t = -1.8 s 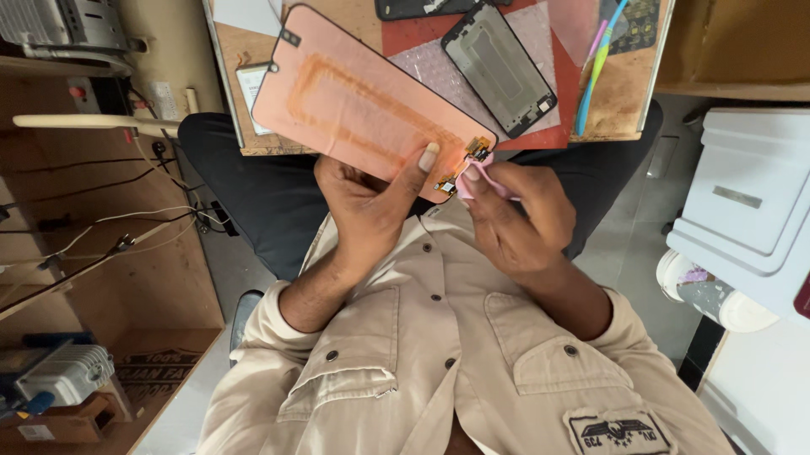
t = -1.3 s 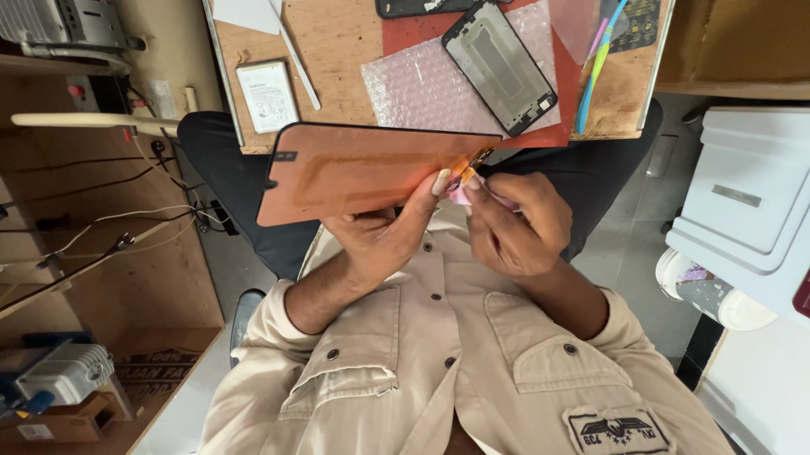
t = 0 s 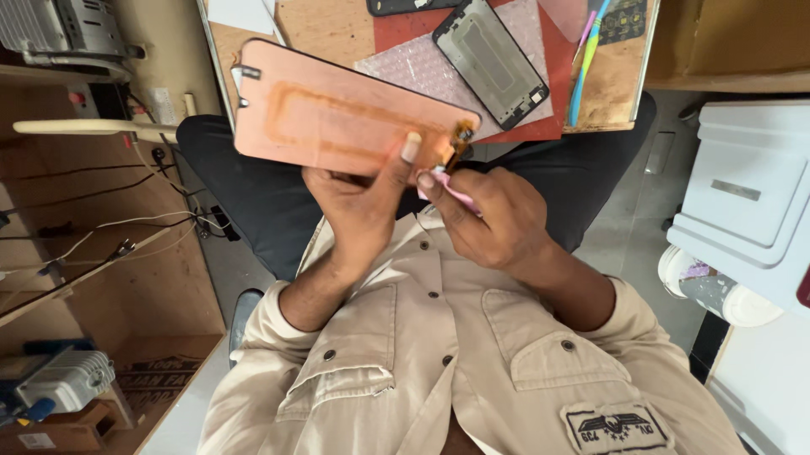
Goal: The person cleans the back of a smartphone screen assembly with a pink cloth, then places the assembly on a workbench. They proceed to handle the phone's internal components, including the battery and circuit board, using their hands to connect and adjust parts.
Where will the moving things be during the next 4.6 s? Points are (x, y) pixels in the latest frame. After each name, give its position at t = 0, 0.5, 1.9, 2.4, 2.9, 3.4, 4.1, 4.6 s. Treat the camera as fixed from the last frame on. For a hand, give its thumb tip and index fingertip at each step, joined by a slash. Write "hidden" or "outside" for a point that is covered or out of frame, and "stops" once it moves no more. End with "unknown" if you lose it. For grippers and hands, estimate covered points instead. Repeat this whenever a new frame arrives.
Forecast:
copper-backed phone screen: (352, 114) (364, 112) (418, 116) (407, 146) (408, 153) (418, 166) (569, 98) (422, 142)
pink cloth: (449, 190) (462, 182) outside stops
left hand: (407, 144)/(396, 144) (407, 141)/(400, 133) (431, 164)/(426, 151) (380, 138)/(335, 102) (343, 115)/(340, 103) (423, 143)/(393, 104) (304, 107)/(270, 80) (407, 151)/(437, 119)
right hand: (443, 188)/(433, 182) (448, 186)/(429, 180) (445, 143)/(450, 125) (438, 157)/(444, 145) (438, 167)/(443, 152) (436, 172)/(443, 155) (590, 110)/(583, 69) (481, 142)/(489, 98)

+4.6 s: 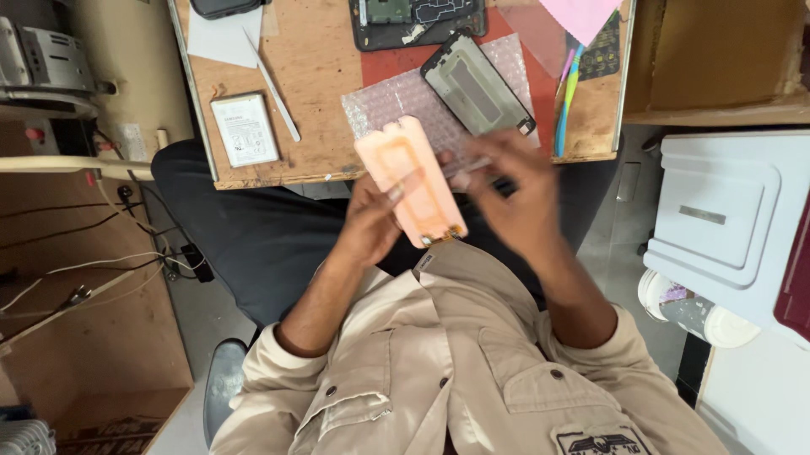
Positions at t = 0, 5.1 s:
copper-backed phone screen: (411, 181) (570, 148)
small metal blade: (468, 166) (517, 90)
right hand: (467, 179)/(473, 139) (605, 167)/(543, 135)

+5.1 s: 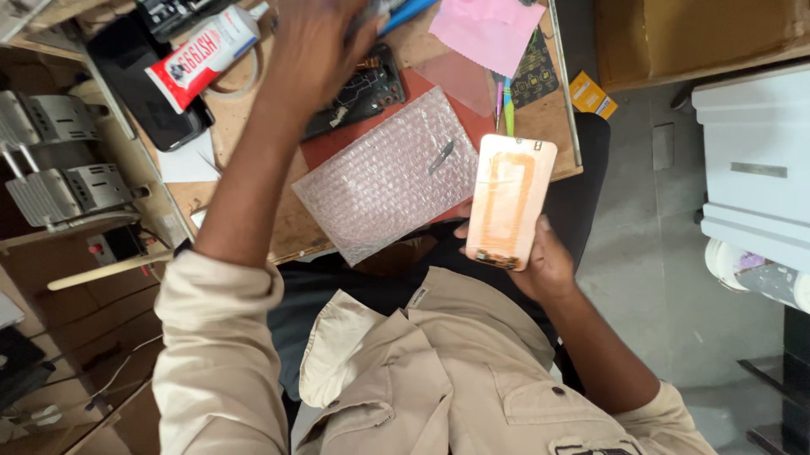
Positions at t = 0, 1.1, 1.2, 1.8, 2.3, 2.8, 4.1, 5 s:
copper-backed phone screen: (510, 202) (444, 180) (426, 187) (389, 196) (390, 194) (384, 191) (392, 188) (385, 193)
black phone midframe with metal plate: hidden (347, 204) (350, 206) (362, 208) stops
right hand: (544, 218)/(486, 192) (434, 243)/(437, 174) (421, 251)/(426, 179) (397, 261)/(395, 191) (395, 255)/(395, 188) (394, 254)/(392, 190) (399, 245)/(399, 184) (394, 251)/(394, 191)

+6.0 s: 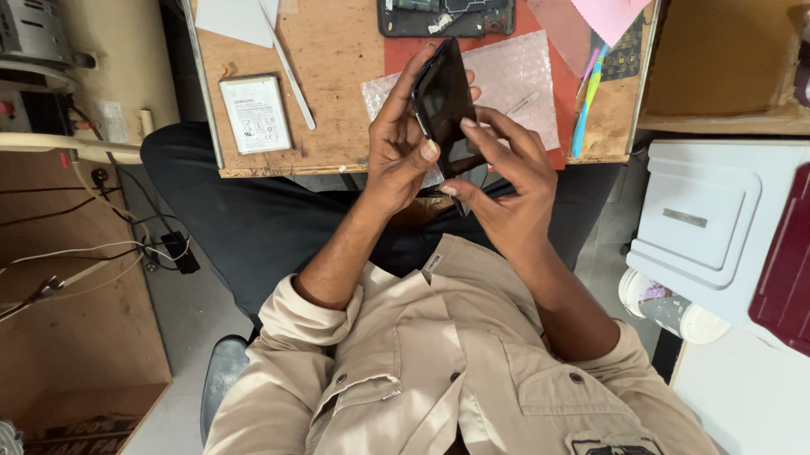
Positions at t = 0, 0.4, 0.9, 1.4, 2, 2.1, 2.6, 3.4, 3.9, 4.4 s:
copper-backed phone screen: (448, 111) (447, 118) (451, 119) (477, 145) (486, 165) (477, 168) (462, 161) (438, 125) (448, 134) (484, 132)
black phone midframe with metal plate: (440, 114) (443, 121) (448, 120) (477, 140) (486, 157) (477, 164) (462, 161) (438, 125) (448, 134) (485, 120)
left hand: (438, 150)/(426, 55) (432, 147)/(428, 51) (427, 148)/(433, 59) (467, 164)/(449, 79) (472, 179)/(469, 108) (468, 175)/(470, 115) (454, 158)/(466, 114) (428, 114)/(428, 98) (427, 117)/(421, 104) (437, 130)/(442, 127)
right hand: (435, 187)/(465, 121) (432, 188)/(454, 131) (434, 187)/(454, 134) (481, 159)/(502, 107) (477, 160)/(491, 127) (491, 158)/(504, 122) (492, 153)/(509, 108) (466, 167)/(477, 118) (479, 171)/(489, 133) (530, 124)/(532, 123)

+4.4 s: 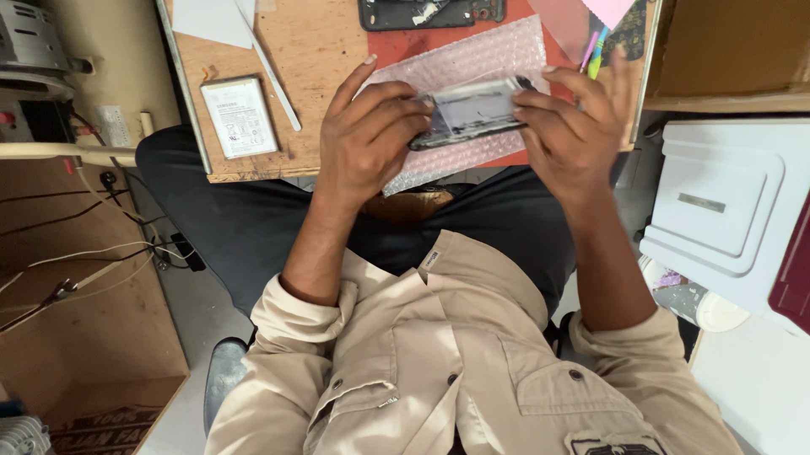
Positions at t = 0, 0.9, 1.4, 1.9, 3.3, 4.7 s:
copper-backed phone screen: (471, 124) (405, 72) (372, 53) (168, 140) hidden hidden
black phone midframe with metal plate: (471, 111) (407, 67) (356, 44) (171, 131) (457, 88) (439, 102)
pink bubble wrap sheet: (456, 82) (456, 82) (459, 74) (498, 155) (452, 80) (452, 80)
left hand: (420, 124)/(423, 122) (347, 105)/(323, 111) (314, 108)/(283, 117) (195, 172)/(168, 181) (405, 115)/(399, 115) (390, 173)/(404, 135)
right hand: (522, 112)/(523, 112) (520, 92)/(531, 85) (480, 164)/(516, 87) (572, 194)/(576, 189) (527, 126)/(532, 99) (495, 132)/(490, 110)

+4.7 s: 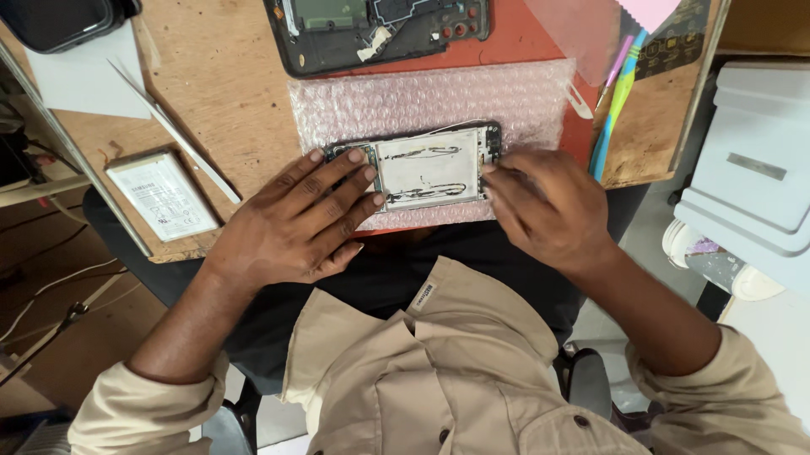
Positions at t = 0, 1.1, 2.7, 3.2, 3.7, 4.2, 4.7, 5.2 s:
orange flex cable with blue circuit board: hidden hidden hidden outside outside (514, 143) (438, 158) (432, 159)
small black plastic phone part: hidden hidden outside outside (559, 0) (555, 16) stops
right hand: (494, 185)/(486, 164) (495, 185)/(491, 157) (585, 10)/outside outside (526, 6)/outside (584, 127)/(596, 102) (500, 151)/(502, 124) (497, 147)/(505, 126)

